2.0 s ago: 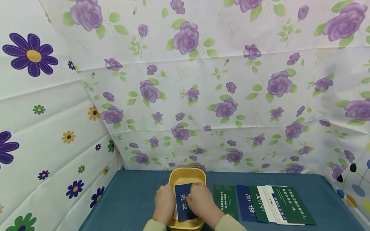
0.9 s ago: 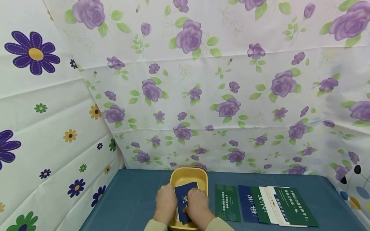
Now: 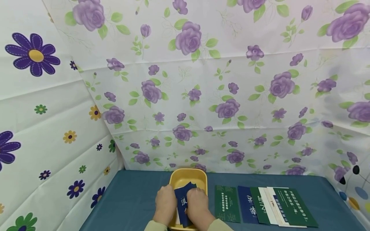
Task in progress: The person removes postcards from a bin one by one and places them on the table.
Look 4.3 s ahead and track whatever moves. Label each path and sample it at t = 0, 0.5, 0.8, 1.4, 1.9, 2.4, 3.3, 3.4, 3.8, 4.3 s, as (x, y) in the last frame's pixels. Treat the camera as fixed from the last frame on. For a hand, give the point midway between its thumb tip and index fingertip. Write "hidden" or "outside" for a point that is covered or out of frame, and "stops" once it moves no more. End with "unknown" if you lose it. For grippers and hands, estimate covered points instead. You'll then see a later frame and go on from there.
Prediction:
blue postcard reading 浪漫自由: (188, 203) (189, 203) (192, 200) (209, 183) (228, 180) (250, 178) (299, 192) (301, 195) (302, 201) (299, 206)
right hand: (187, 200) (190, 197) (191, 193) (210, 176) (230, 173) (253, 172) (302, 188) (304, 191) (304, 198) (301, 204)

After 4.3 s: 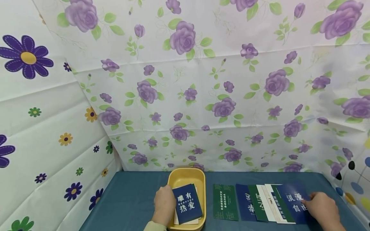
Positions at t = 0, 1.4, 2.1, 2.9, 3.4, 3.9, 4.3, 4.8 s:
right hand: (299, 201) (295, 197) (246, 168) (190, 186) (183, 195) (184, 198) (184, 201) (184, 203)

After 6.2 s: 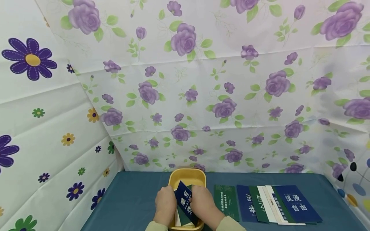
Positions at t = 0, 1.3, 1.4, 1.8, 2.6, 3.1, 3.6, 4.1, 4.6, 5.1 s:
blue postcard reading 唯有热爱: (188, 203) (238, 173) (243, 172) (269, 171) (307, 189) (307, 199) (305, 202) stops
right hand: (189, 196) (240, 169) (246, 169) (273, 168) (312, 188) (310, 198) (311, 202) (308, 204) unknown

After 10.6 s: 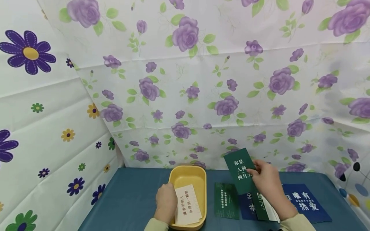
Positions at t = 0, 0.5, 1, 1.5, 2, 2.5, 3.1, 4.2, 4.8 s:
green postcard reading 你是人间四月天: (242, 171) (266, 170) (310, 175) (314, 196) (313, 200) stops
right hand: (246, 164) (270, 163) (316, 168) (317, 190) (317, 195) (315, 195) (314, 198) (243, 166) (210, 177)

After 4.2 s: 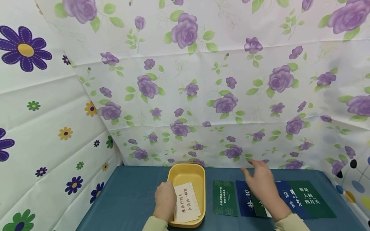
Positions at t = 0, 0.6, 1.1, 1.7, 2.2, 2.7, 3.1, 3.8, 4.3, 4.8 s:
cream postcard with two columns of red text: (186, 201) (186, 201) (186, 201) (185, 201) (185, 202) (185, 201) (186, 200) (197, 185) (228, 172) (265, 165)
right hand: (241, 163) (209, 175) (188, 183) (183, 195) (183, 202) (185, 199) (188, 193) (198, 177) (230, 164) (268, 158)

